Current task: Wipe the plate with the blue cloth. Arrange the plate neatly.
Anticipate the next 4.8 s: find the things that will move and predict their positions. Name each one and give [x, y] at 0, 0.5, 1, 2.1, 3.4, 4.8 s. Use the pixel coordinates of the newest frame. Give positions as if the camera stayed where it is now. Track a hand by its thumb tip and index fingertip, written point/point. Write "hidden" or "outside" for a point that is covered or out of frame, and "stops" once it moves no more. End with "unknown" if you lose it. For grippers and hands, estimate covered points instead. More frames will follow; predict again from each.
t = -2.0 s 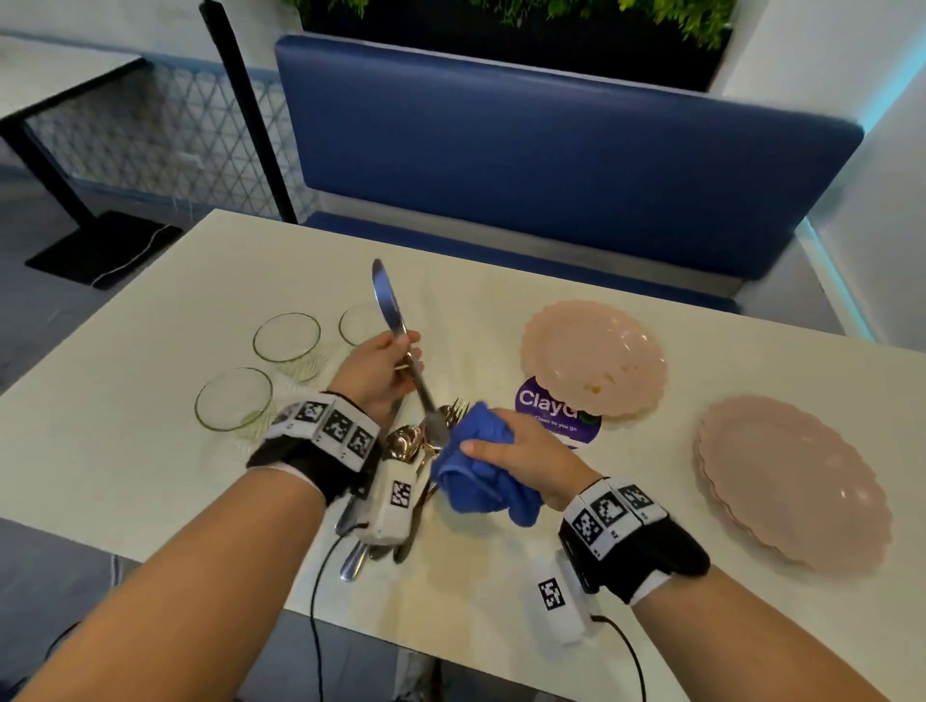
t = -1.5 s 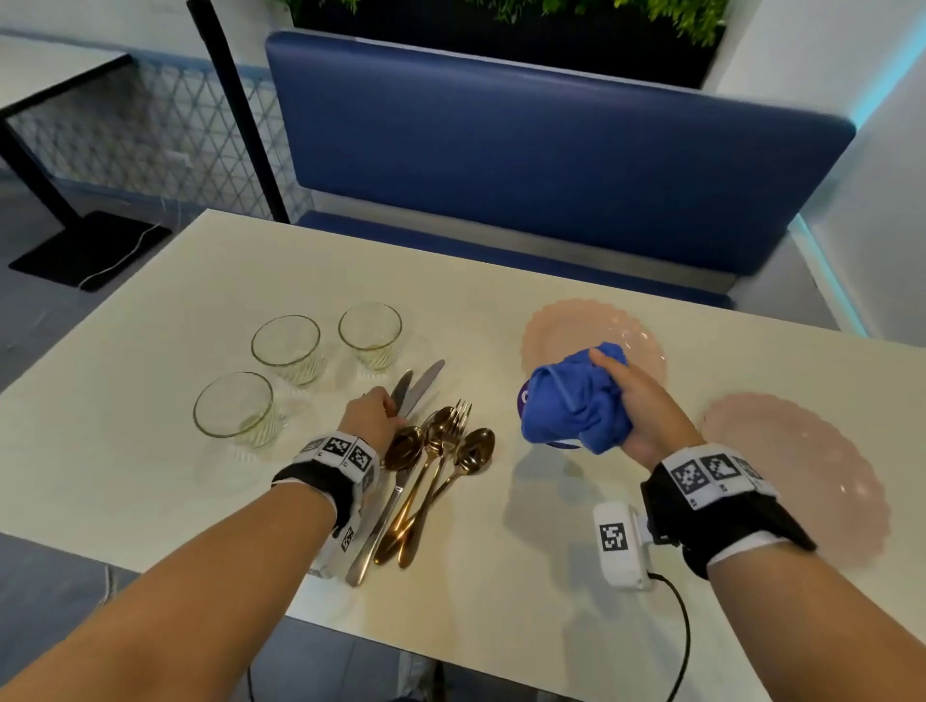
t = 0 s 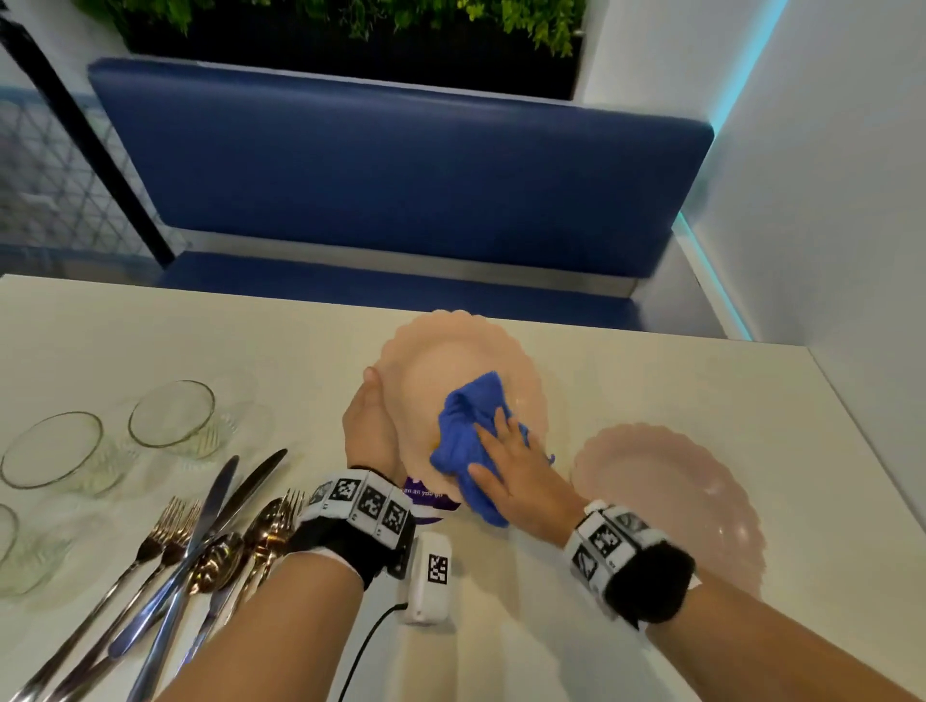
blue cloth: [473, 431] [519, 373] [593, 433] [732, 519] hidden hidden
pink scalloped plate: [457, 394] [530, 428] [663, 431] [677, 534] hidden [656, 507]
left hand: [370, 362]/[399, 376] [465, 352]/[497, 387] [565, 371]/[600, 409] [614, 459]/[600, 440] unknown
right hand: [471, 463]/[474, 420] [520, 411]/[517, 382] [579, 463]/[575, 403] [771, 482]/[752, 485] unknown

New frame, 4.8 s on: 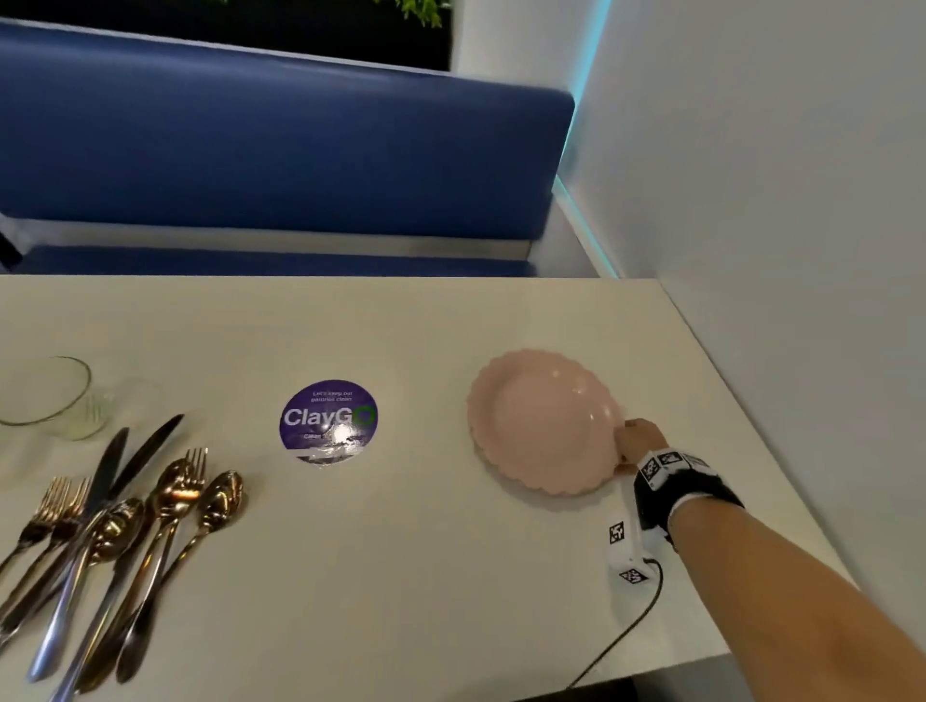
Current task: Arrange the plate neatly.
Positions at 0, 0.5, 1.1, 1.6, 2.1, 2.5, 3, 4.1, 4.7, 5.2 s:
pink scalloped plate: [546, 420] [439, 388] [257, 305] [267, 313] [261, 359] [249, 371] hidden [248, 324] stops
pink scalloped plate: hidden hidden [121, 328] [45, 263] [160, 277] [184, 282] [243, 299] [534, 326] stops
pink scalloped plate: hidden hidden hidden hidden hidden hidden hidden [386, 348] [441, 451] [447, 488]
left hand: [132, 631]/[142, 634] [289, 521]/[309, 550] [64, 305]/[104, 303] outside [31, 277]/[52, 271] [64, 280]/[78, 274] [129, 274]/[151, 275] [312, 317]/[317, 324] [337, 384]/[365, 407] unknown
right hand: [615, 434]/[615, 433] [519, 386]/[502, 384] [346, 290]/[337, 280] [320, 323]/[315, 322] [318, 336]/[307, 330] [303, 343]/[303, 340] [337, 282]/[326, 296] [586, 329]/[591, 344] [523, 383]/[492, 399] unknown

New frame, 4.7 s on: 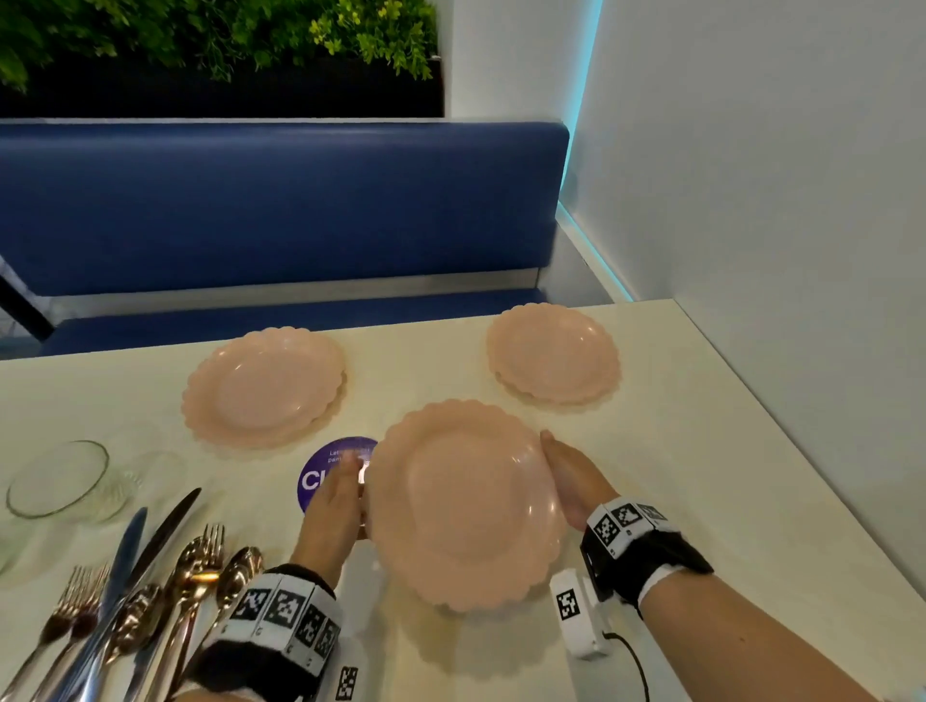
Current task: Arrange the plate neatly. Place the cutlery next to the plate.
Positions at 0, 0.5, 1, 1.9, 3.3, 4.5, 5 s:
pink scalloped plate: [464, 502] [468, 559] [472, 628] stops
table knife: hidden hidden hidden hidden [385, 521] [589, 583] [593, 600]
bunch of cutlery: [145, 601] [145, 601] [145, 601] [134, 614] [332, 491] [427, 522] [438, 529]

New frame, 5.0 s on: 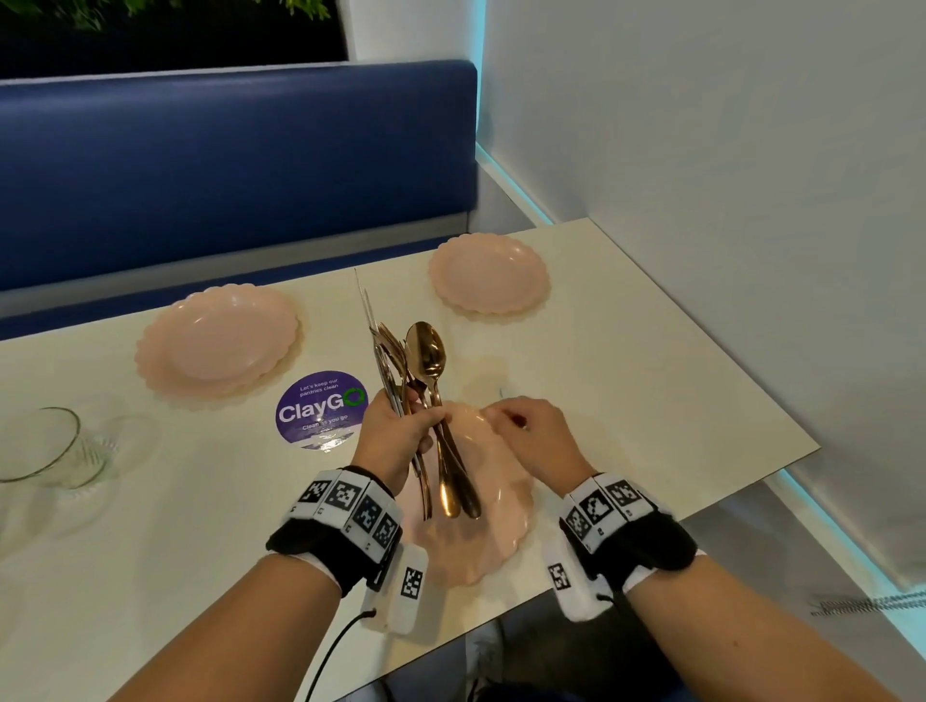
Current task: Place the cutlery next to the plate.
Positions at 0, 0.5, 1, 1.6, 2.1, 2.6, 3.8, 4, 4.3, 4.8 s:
gold spoon: hidden [455, 412] [478, 394] [573, 445] [556, 448] stops
gold fork: hidden hidden hidden hidden hidden hidden [295, 479] [306, 539] [321, 542] [325, 547]
bunch of cutlery: [414, 408] [426, 406] [429, 410] [411, 417] [411, 419] [324, 416] [159, 458] [147, 465] [143, 481] [169, 475]
left hand: [442, 413]/[419, 398] [463, 411]/[438, 398] [455, 412]/[436, 400] [431, 415]/[415, 406] [429, 418]/[412, 408] [363, 415]/[342, 409] [207, 464]/[167, 463] [195, 470]/[157, 470] [189, 480]/[151, 482] [212, 476]/[175, 478]
right hand: [491, 411]/[484, 421] [459, 390]/[452, 393] [471, 393]/[466, 396] [564, 439]/[564, 438] [538, 402]/[537, 407] [354, 430]/[345, 411] [309, 491]/[298, 483] [318, 545]/[320, 532] [333, 553]/[336, 540] [334, 557]/[336, 548]

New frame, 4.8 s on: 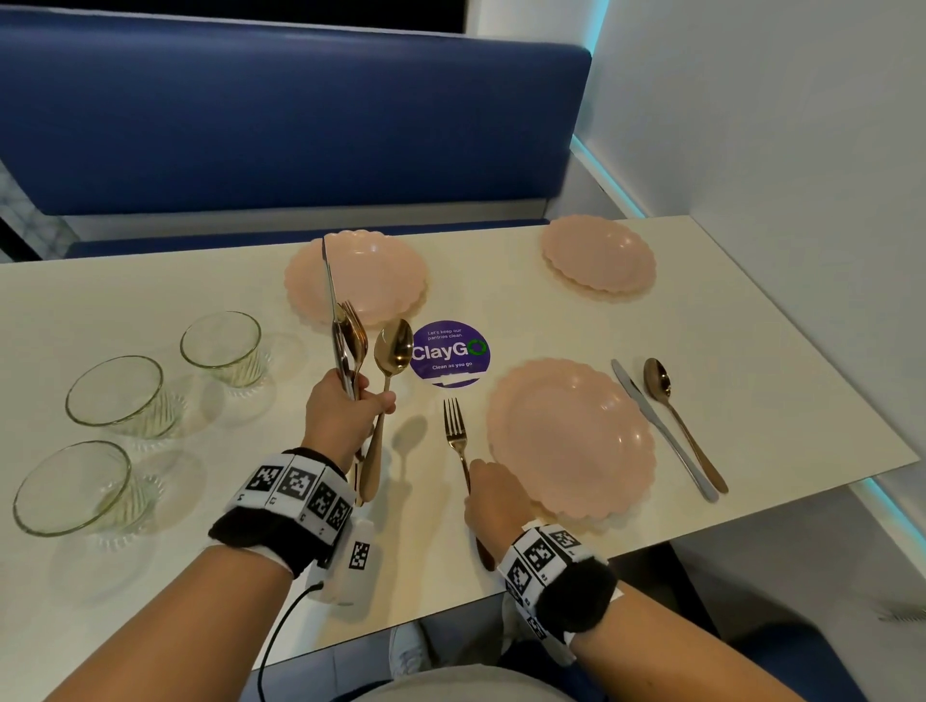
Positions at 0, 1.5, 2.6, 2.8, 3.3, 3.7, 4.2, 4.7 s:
table knife: hidden [480, 189] [233, 267] [246, 263] [246, 260] [226, 246] stops
gold spoon: hidden hidden hidden hidden hidden hidden [175, 218] [255, 271]
bunch of cutlery: [362, 379] [417, 317] [111, 185] [122, 190] [152, 199] [144, 205] [152, 181] [107, 209]
left hand: [388, 388]/[364, 383] [415, 337]/[407, 330] [143, 183]/[120, 178] [151, 186]/[129, 181] [180, 197]/[156, 190] [177, 201]/[148, 196] [200, 197]/[171, 195] [120, 195]/[129, 194]
right hand: [473, 481]/[470, 475] [414, 292]/[400, 292] [261, 280]/[266, 287] [271, 269]/[281, 274] [278, 267]/[285, 259] [250, 224]/[260, 230] [212, 214]/[218, 218] [263, 281]/[271, 283]

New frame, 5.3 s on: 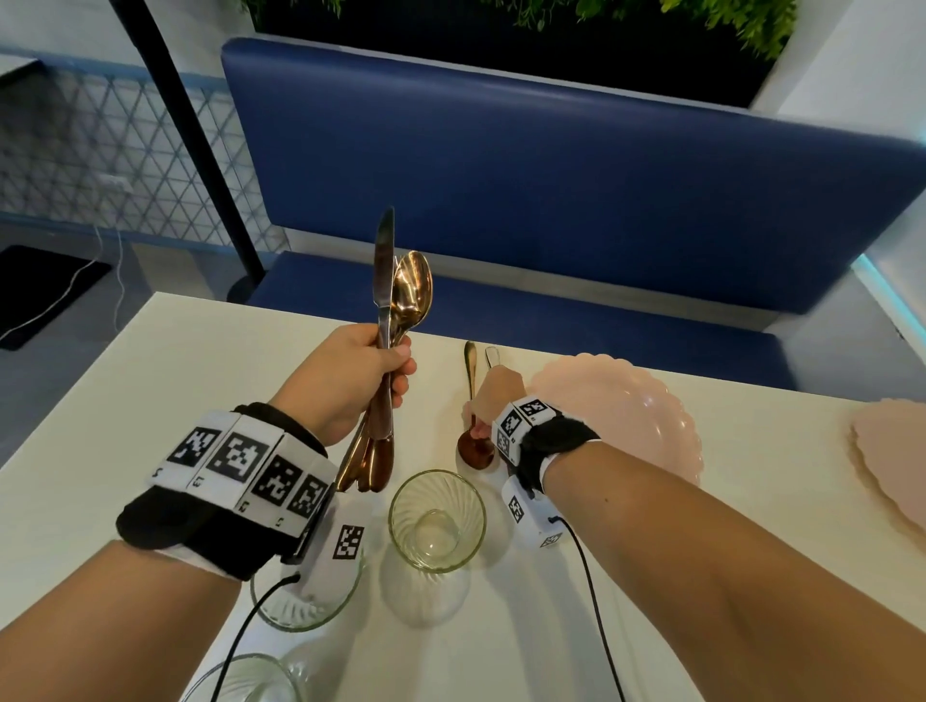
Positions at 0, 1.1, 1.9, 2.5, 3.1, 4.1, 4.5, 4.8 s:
table knife: [493, 362] [499, 432] [628, 439] stops
gold fork: hidden hidden hidden [882, 479] [803, 455] [765, 431] [713, 456] [700, 449]
bunch of cutlery: [388, 352] [382, 352] [690, 419] [846, 502] [773, 483] [684, 432] [657, 432] [676, 438]
left hand: [405, 342]/[421, 343] [399, 346]/[412, 347] [713, 419]/[745, 412] [871, 526]/[869, 500] [804, 511]/[793, 484] [699, 443]/[699, 424] [674, 437]/[670, 421] [699, 443]/[683, 426]
right hand: [473, 400]/[477, 398] [490, 376]/[501, 363] [706, 412]/[670, 403] [885, 499]/[848, 491] [793, 486]/[769, 475] [767, 438]/[758, 436] [693, 449]/[718, 460] [696, 445]/[701, 446]

